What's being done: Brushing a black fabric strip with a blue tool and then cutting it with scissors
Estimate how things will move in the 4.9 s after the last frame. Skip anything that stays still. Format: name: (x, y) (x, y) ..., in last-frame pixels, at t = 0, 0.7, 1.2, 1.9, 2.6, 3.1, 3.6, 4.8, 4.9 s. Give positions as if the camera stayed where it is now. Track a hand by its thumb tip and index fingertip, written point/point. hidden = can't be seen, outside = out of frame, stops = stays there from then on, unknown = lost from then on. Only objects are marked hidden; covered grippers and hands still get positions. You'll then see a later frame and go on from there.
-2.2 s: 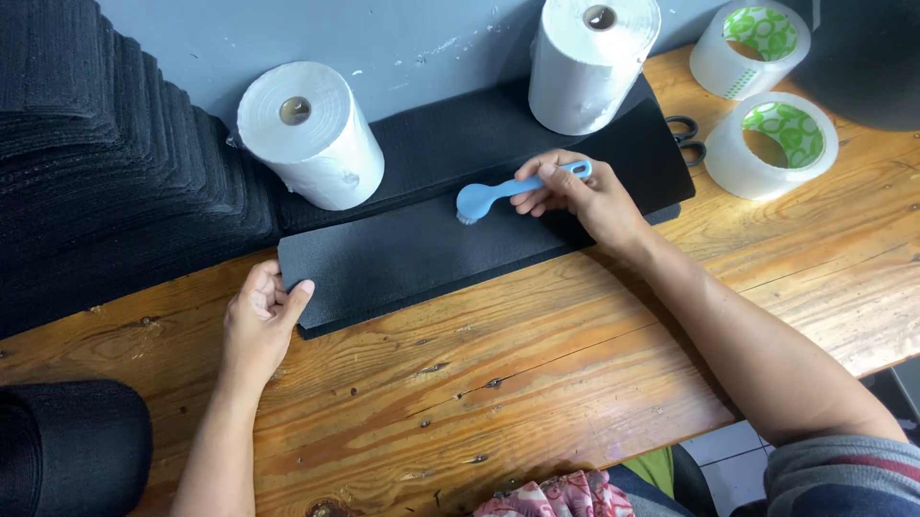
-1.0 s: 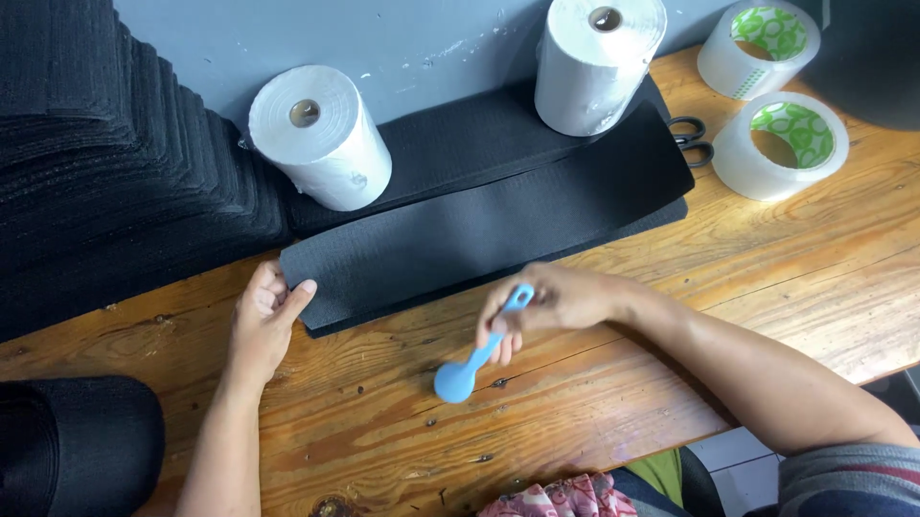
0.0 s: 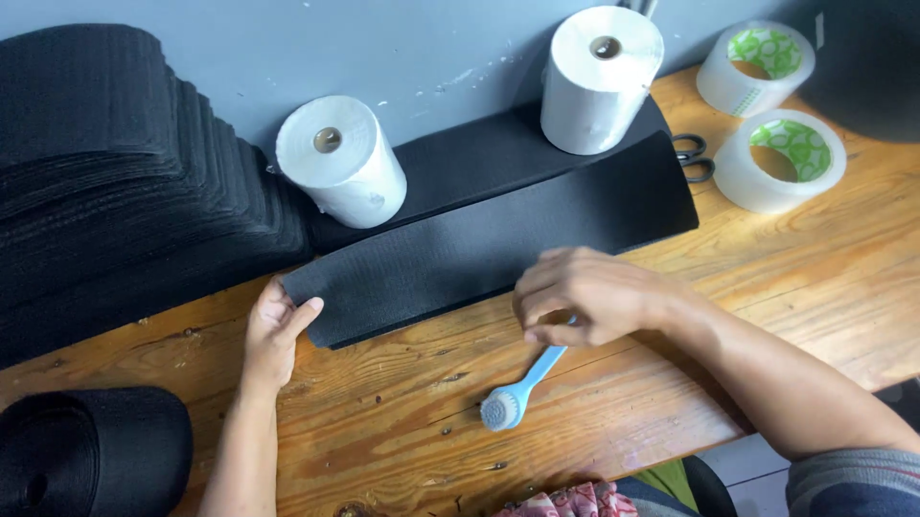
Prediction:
plain black fabric strip: (489, 241) (488, 240) (458, 255) (409, 447) (400, 445) (395, 444) (396, 434) stops
black-handled scissors: (689, 158) (689, 158) (689, 158) (689, 158) (689, 158) (689, 158) (689, 158) (656, 128) (659, 112)
left hand: (319, 298)/(312, 278) (309, 307)/(306, 283) (272, 339)/(275, 282) (407, 322)/(399, 287) (397, 306)/(382, 329) (390, 303)/(373, 328) (389, 302)/(373, 323) (371, 303)/(363, 310) (369, 302)/(362, 303)
right hand: (529, 346)/(533, 344) (651, 162)/(660, 161) (626, 160)/(615, 142) (422, 281)/(396, 224) (465, 300)/(459, 305) (589, 218)/(587, 209) (647, 189)/(644, 170) (718, 183)/(705, 146) (692, 186)/(674, 158)

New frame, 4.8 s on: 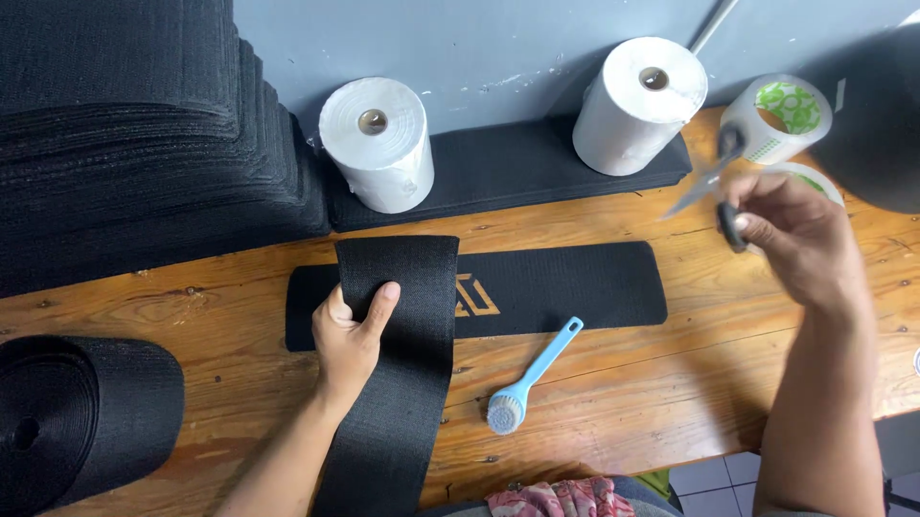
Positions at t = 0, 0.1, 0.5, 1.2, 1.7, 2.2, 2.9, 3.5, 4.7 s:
black-handled scissors: (717, 175) (740, 169) (509, 261) (478, 303) (478, 284) (489, 286) (433, 361) (457, 315) (451, 367)
left hand: (391, 289)/(380, 294) (389, 287)/(379, 287) (393, 281)/(377, 293) (402, 293)/(404, 287) (403, 311)/(405, 296) (384, 292)/(382, 284) (391, 284)/(386, 279) (394, 281)/(386, 294) (392, 281)/(385, 294)
right hand: (739, 226)/(732, 189) (721, 227)/(706, 197) (538, 286)/(527, 279) (509, 322)/(497, 321) (495, 327)/(485, 309) (510, 336)/(498, 322) (454, 389)/(456, 355) (470, 348)/(461, 321) (485, 396)/(461, 328)

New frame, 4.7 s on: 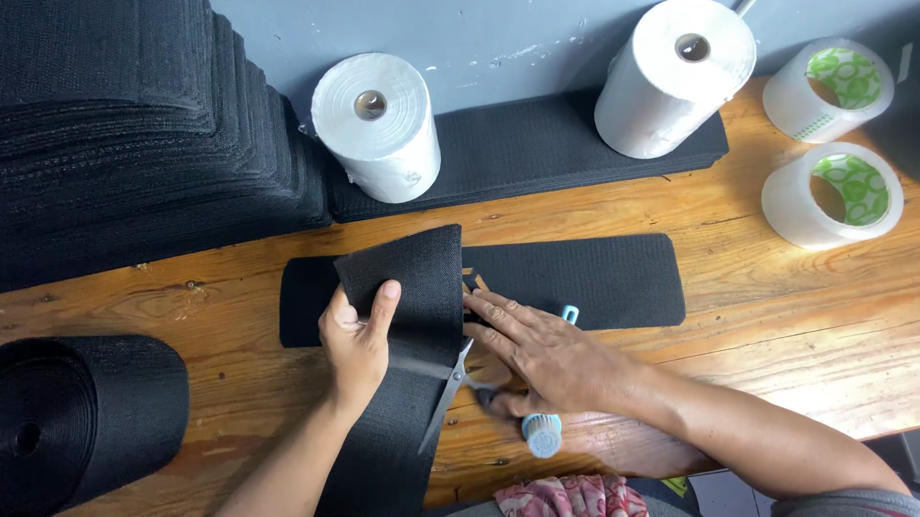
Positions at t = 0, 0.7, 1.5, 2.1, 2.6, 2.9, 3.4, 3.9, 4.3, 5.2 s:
black-handled scissors: (459, 375) (499, 285) (487, 289) (490, 284) (491, 283) (491, 282) (492, 284) (492, 284) (491, 282) (531, 246)
left hand: (394, 281)/(388, 294) (376, 271)/(374, 281) (397, 290)/(391, 305) (402, 290)/(397, 304) (401, 294)/(396, 298) (403, 293)/(398, 299) (403, 293)/(397, 301) (404, 290)/(399, 300) (405, 292)/(400, 300) (405, 290)/(398, 288)
right hand: (495, 400)/(469, 329) (518, 305)/(509, 298) (485, 363)/(506, 330) (487, 356)/(507, 322) (485, 351)/(507, 321) (484, 349)/(506, 320) (483, 349)/(506, 320) (484, 347)/(504, 320) (490, 335)/(509, 320) (515, 284)/(530, 267)

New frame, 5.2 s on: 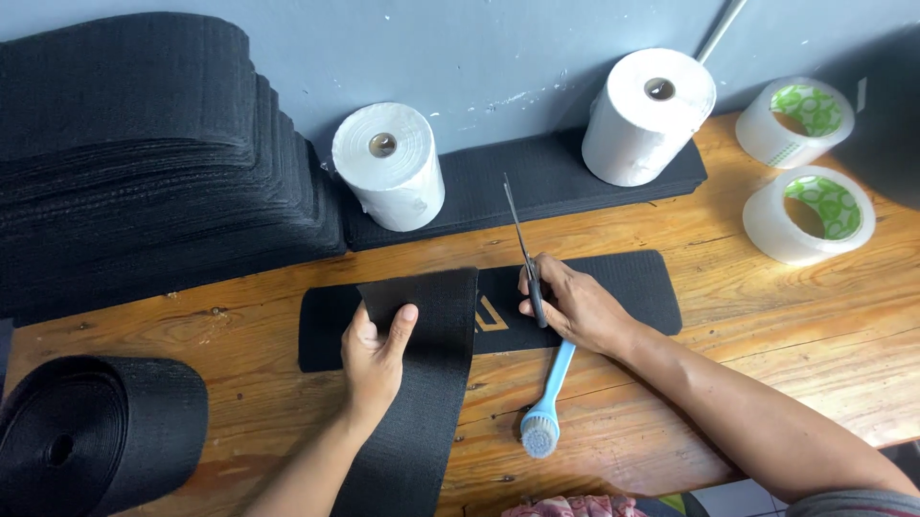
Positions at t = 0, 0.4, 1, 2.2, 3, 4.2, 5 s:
plain black fabric strip: (414, 435) (412, 444) (410, 418) (461, 433) (401, 373) (483, 325) (435, 423)
black-handled scissors: (528, 264) (514, 253) (555, 225) (621, 252) (600, 229) (637, 216) (537, 282)
left hand: (411, 303)/(405, 304) (404, 298)/(406, 304) (411, 273)/(419, 269) (486, 317)/(505, 322) (455, 300)/(407, 280) (406, 467)/(413, 432) (462, 308)/(460, 294)
right hand: (513, 299)/(527, 284) (524, 289)/(540, 271) (540, 260)/(550, 254) (560, 281)/(571, 273) (558, 275)/(553, 268) (585, 228)/(613, 231) (508, 302)/(532, 299)

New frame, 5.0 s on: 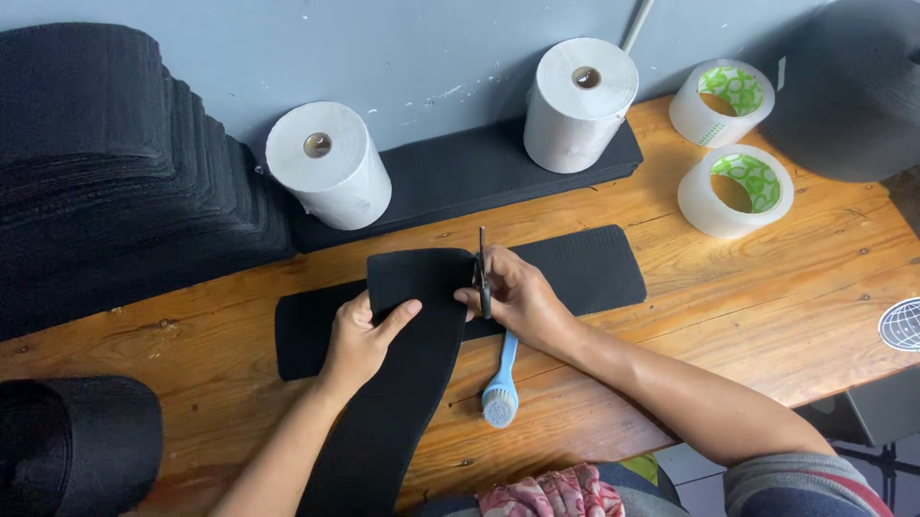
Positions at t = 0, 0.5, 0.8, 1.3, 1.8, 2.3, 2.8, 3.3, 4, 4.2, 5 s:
plain black fabric strip: (391, 416) (379, 408) (380, 401) (384, 400) (386, 399) (386, 398) (385, 397) (387, 402) stops
black-handled scissors: (483, 273) (408, 256) (409, 251) (409, 249) (411, 245) (413, 244) (414, 241) (417, 245) (469, 206) (464, 224) (436, 249)
left hand: (414, 304)/(413, 289) (387, 295)/(383, 281) (388, 295)/(385, 281) stops
right hand: (457, 294)/(480, 290) (452, 321)/(483, 305) (455, 318)/(485, 305) (453, 317)/(483, 304) (453, 319)/(481, 303) (452, 317)/(482, 304) (454, 314)/(483, 303) (455, 317)/(486, 304) (513, 251)/(530, 230) (501, 267)/(524, 244) (480, 306)/(510, 279)

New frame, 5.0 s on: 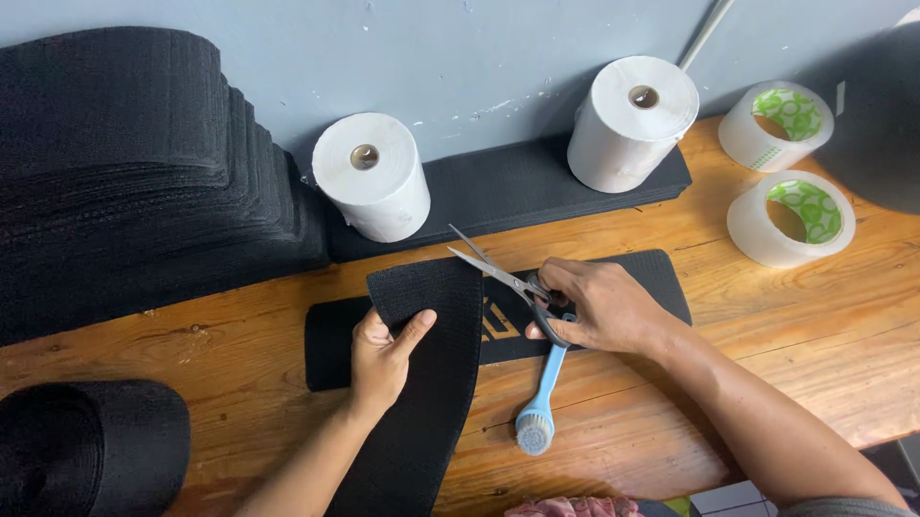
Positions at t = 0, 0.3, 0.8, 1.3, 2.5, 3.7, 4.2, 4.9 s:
blue plastic brush: (548, 385) (548, 385) (548, 385) (548, 385) (548, 385) (548, 385) (548, 385) (560, 346)
plain black fabric strip: (417, 428) (412, 424) (434, 412) (445, 430) (513, 259) (320, 300) (291, 431) (424, 410)
black-handled scissors: (517, 284) (541, 248) (567, 247) (601, 270) stops
left hand: (429, 312)/(426, 292) (423, 309)/(415, 281) (437, 319)/(435, 283) (467, 348)/(465, 300) (300, 319)/(299, 290) (8, 395)/(4, 263) (298, 349)/(300, 288) (453, 316)/(434, 286)
right hand: (523, 329)/(554, 302) (573, 277)/(586, 250) (600, 266)/(608, 223) (529, 319)/(534, 310) (779, 174)/(796, 167) (580, 276)/(595, 251) outside (540, 318)/(544, 309)

